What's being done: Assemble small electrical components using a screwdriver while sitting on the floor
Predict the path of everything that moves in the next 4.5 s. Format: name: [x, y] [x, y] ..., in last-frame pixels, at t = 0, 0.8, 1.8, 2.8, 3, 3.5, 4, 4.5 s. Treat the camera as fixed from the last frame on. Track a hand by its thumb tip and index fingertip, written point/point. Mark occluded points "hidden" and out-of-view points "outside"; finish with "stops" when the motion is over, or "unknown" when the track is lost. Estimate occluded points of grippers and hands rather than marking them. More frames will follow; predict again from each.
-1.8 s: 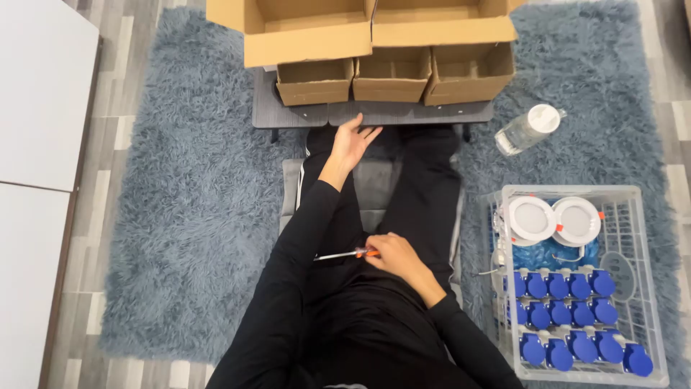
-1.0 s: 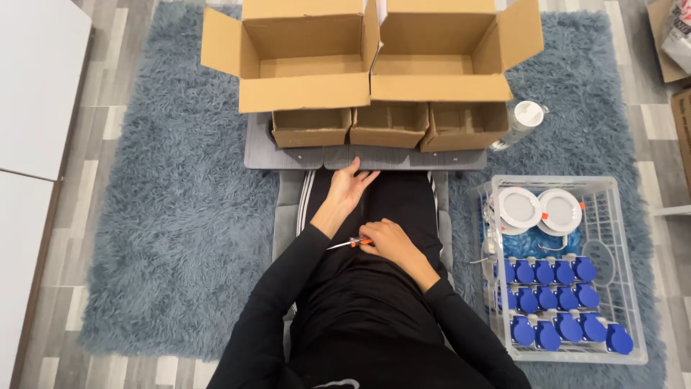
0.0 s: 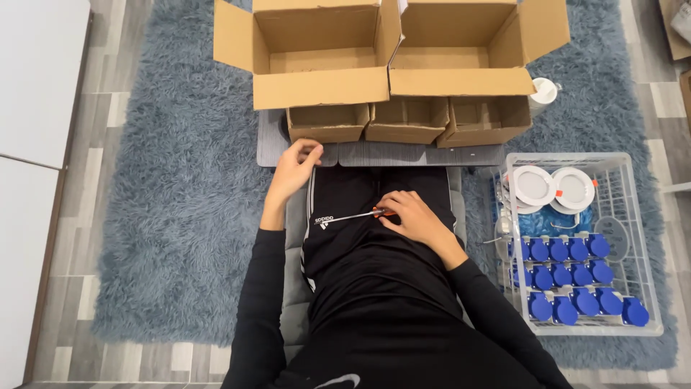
orange-handled screwdriver: [369, 214] [378, 189] stops
left hand: [321, 149]/[320, 146] [306, 142]/[265, 119] [320, 163]/[279, 144] [390, 214]/[387, 206] [388, 215]/[385, 207] [400, 214]/[396, 205] [392, 212]/[388, 205] [389, 209]/[384, 201]
right hand: [380, 220]/[379, 210] [407, 164]/[406, 150] [542, 252]/[557, 246] [513, 268]/[535, 273] [520, 269]/[538, 272] [591, 259]/[611, 271] [535, 292]/[558, 302] [541, 299]/[552, 295]

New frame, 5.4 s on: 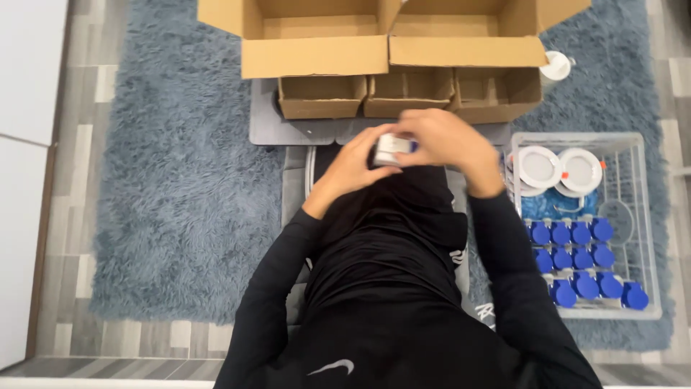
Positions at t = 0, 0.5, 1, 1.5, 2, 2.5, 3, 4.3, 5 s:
blue and white industrial socket: [394, 150] [372, 131] [380, 128] [378, 127] [381, 130] stops
left hand: [400, 174]/[394, 126] [372, 150]/[367, 115] [375, 141]/[380, 113] [371, 128]/[378, 112] [375, 128]/[382, 115] [382, 127]/[380, 118] [380, 128]/[385, 115] [382, 130]/[375, 117] [381, 134]/[384, 117]
right hand: [396, 162]/[406, 142] [371, 148]/[379, 115] [375, 142]/[384, 110] [436, 122]/[439, 128] [380, 145]/[395, 119] [372, 141]/[384, 115] stops

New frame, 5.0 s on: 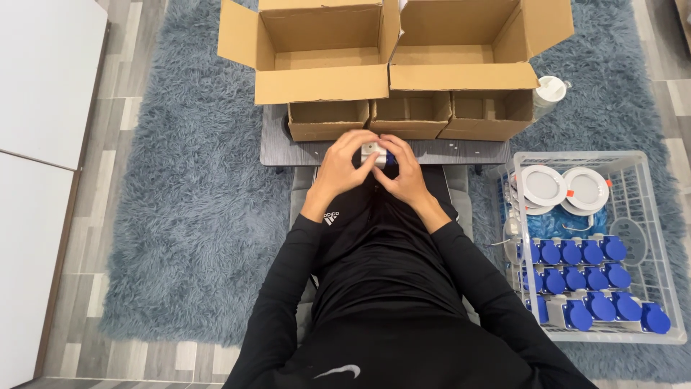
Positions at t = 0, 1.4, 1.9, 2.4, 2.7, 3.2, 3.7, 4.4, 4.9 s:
orange-handled screwdriver: [378, 185] [378, 185] [378, 185] [381, 187] [382, 186] [384, 210] [442, 192] [452, 169] [449, 170]
small round plastic cap: [370, 148] [401, 98] [396, 103] stops
left hand: [377, 155]/[378, 140] [402, 133]/[400, 123] [369, 211]/[371, 197] [374, 205]/[375, 199] [377, 198]/[376, 198] [350, 213]/[348, 215] [384, 187]/[381, 168] [393, 164]/[390, 140] [391, 164]/[388, 142]
right hand: [370, 165]/[379, 141] [369, 167]/[380, 144] [376, 168]/[392, 138] [388, 188]/[399, 167] [393, 188]/[402, 169] [414, 201]/[407, 185] [479, 192]/[477, 184] [491, 170]/[489, 165] [477, 174]/[478, 165]

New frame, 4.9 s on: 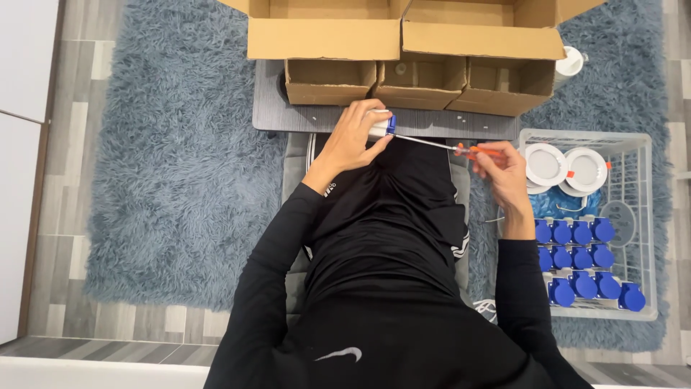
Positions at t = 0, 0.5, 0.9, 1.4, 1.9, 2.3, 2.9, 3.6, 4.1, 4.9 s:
right hand: [479, 152]/[481, 143] [482, 147]/[477, 146] [491, 143]/[472, 144] [478, 145]/[473, 138] [478, 148]/[474, 139] [477, 153]/[485, 134] [478, 150]/[485, 134] [481, 146]/[487, 130] [488, 139]/[491, 132] [494, 130]/[482, 128]

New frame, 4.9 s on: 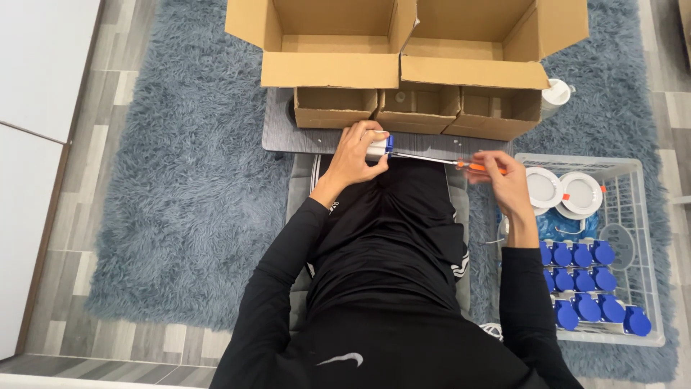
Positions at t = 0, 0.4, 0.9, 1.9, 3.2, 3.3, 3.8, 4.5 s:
orange-handled screwdriver: [451, 163] [453, 163] [457, 159] [462, 151] [453, 160] stops
right hand: [488, 154]/[478, 153] [482, 165]/[482, 159] [490, 164]/[489, 157] [493, 164]/[494, 154] [491, 162]/[488, 156] [490, 162]/[488, 157] stops

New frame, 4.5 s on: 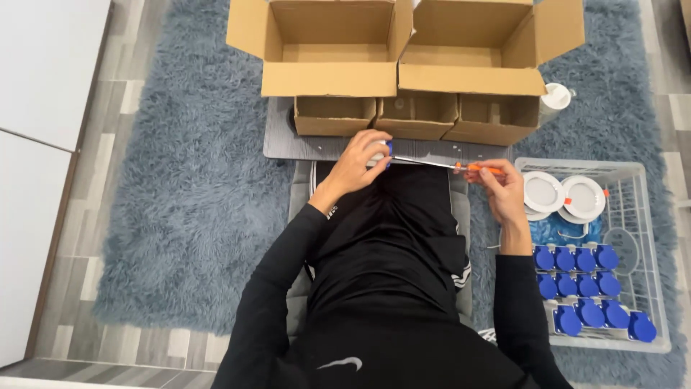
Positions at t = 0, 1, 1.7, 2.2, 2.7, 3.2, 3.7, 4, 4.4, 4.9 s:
right hand: [484, 169]/[482, 162] [475, 169]/[470, 170] [479, 167]/[472, 163] [480, 165]/[467, 170] [467, 180]/[476, 166] [475, 175]/[480, 162] [479, 170]/[479, 162] [482, 166]/[474, 165] [475, 176]/[479, 162] [478, 176]/[479, 164]

